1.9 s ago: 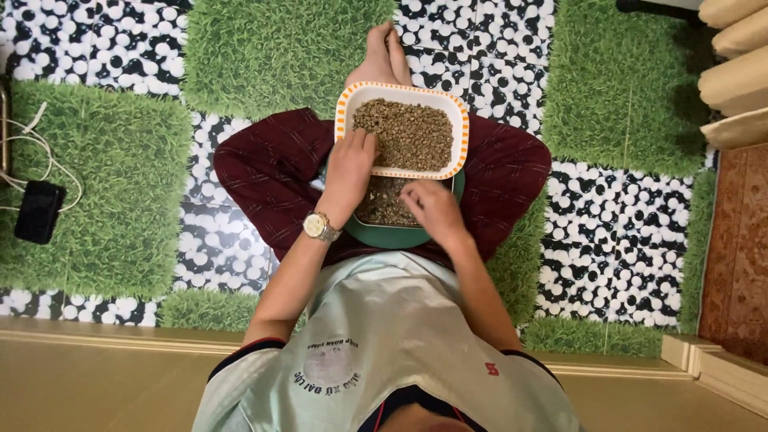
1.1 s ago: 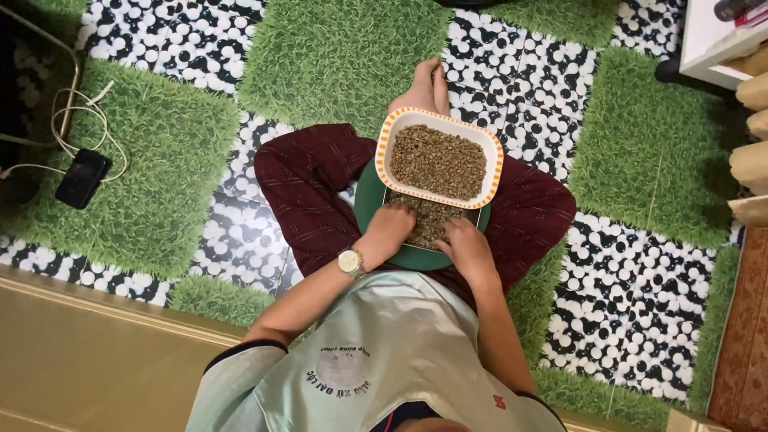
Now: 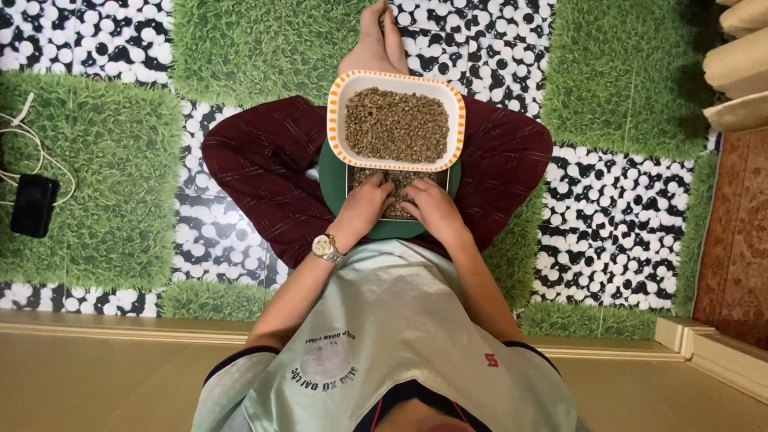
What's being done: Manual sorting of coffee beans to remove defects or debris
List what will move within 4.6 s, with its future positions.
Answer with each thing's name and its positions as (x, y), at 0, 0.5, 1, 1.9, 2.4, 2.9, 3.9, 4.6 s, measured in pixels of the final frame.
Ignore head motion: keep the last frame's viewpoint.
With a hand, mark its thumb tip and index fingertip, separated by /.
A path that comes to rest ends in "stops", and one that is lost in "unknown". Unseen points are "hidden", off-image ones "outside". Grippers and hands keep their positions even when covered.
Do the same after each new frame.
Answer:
left hand: (393, 200)/(390, 191) (388, 199)/(386, 194) (381, 199)/(384, 188) (372, 138)/(375, 114) (382, 195)/(383, 190) (376, 193)/(378, 190) (365, 149)/(360, 138) (394, 214)/(392, 197)
right hand: (405, 202)/(405, 194) (405, 199)/(408, 198) (413, 201)/(412, 191) (425, 153)/(428, 154) (402, 199)/(400, 189) (404, 191)/(407, 187) (415, 201)/(427, 206) (404, 207)/(409, 205)

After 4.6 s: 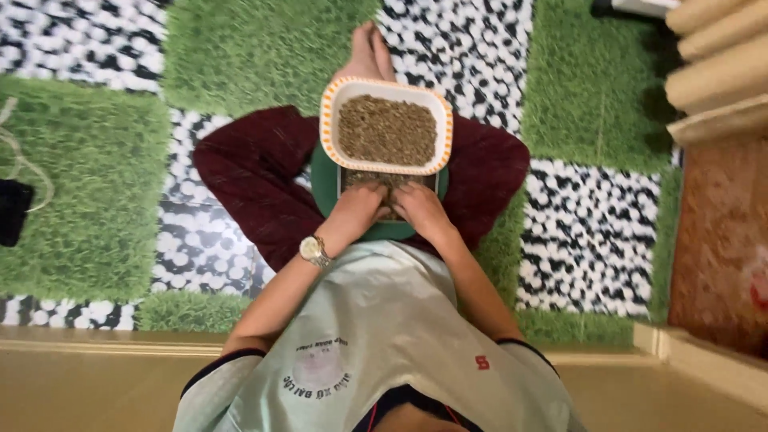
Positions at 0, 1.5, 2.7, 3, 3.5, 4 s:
left hand: (383, 212)/(381, 195) (379, 200)/(380, 196) (364, 152)/(360, 150) (382, 208)/(377, 197) (368, 207)/(373, 198) (380, 204)/(383, 191)
right hand: (393, 205)/(398, 203) (402, 202)/(401, 197) (415, 179)/(415, 180) (420, 142)/(423, 127) (394, 211)/(394, 195) (396, 202)/(394, 187)

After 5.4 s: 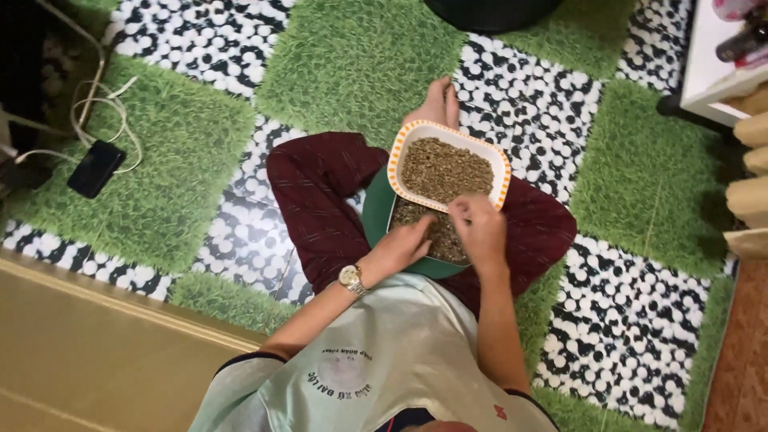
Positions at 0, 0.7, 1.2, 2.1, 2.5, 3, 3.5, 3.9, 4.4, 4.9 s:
left hand: (425, 245)/(433, 222) (435, 242)/(434, 230) (416, 229)/(420, 220) (411, 161)/(412, 160) (412, 223)/(412, 214) (409, 229)/(413, 222) (411, 229)/(415, 228) (413, 231)/(415, 230) (414, 231)/(417, 226) (402, 181)/(412, 179)
right hand: (449, 208)/(454, 207) (450, 241)/(451, 244) (436, 176)/(435, 173) (422, 234)/(426, 229) (421, 235)/(425, 224) (434, 233)/(436, 233) (453, 196)/(457, 191) (427, 237)/(429, 226) (424, 237)/(425, 225) (429, 233)/(429, 231)

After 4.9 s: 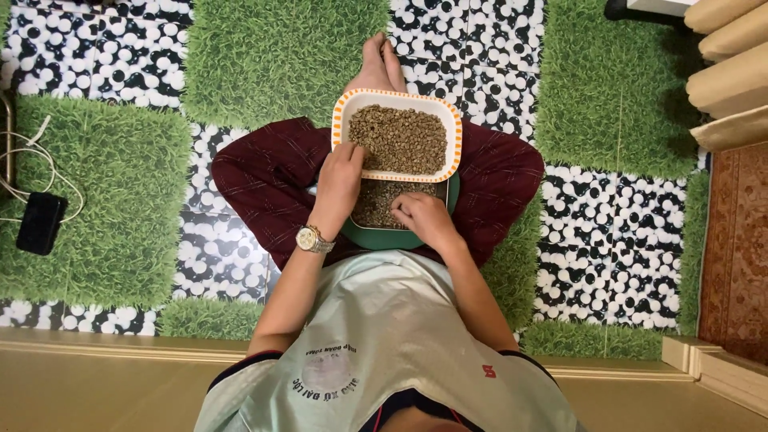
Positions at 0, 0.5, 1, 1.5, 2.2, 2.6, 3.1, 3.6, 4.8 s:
left hand: (356, 160)/(366, 156) (381, 213)/(373, 203) (372, 209)/(377, 200) (375, 209)/(380, 200) (382, 210)/(385, 203) (382, 207)/(387, 203) (384, 206)/(383, 204) (384, 206)/(381, 209) (370, 164)/(361, 167)
right hand: (398, 208)/(397, 205) (417, 182)/(424, 188) (388, 207)/(390, 195) (388, 211)/(392, 208) (390, 206)/(391, 204) (391, 204)/(390, 202) (391, 203)/(390, 202) (394, 203)/(393, 200) (424, 168)/(428, 160)

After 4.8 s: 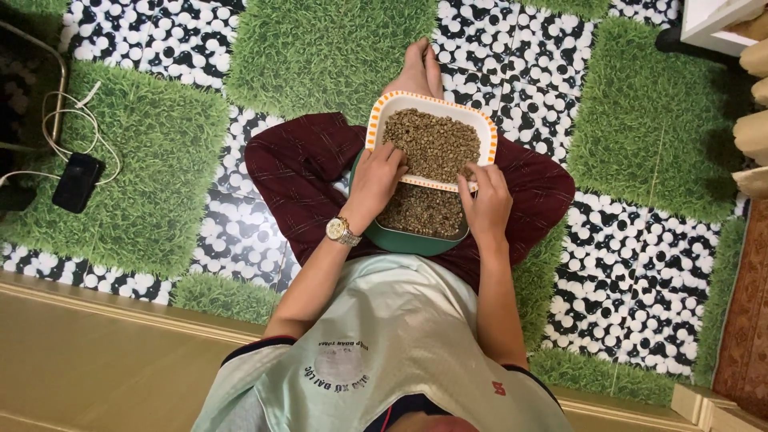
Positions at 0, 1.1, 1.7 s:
left hand: (408, 165)/(398, 167) (399, 206)/(403, 202) (400, 207)/(406, 205)
right hand: (459, 176)/(464, 168) (415, 214)/(418, 202) (414, 211)/(418, 207)

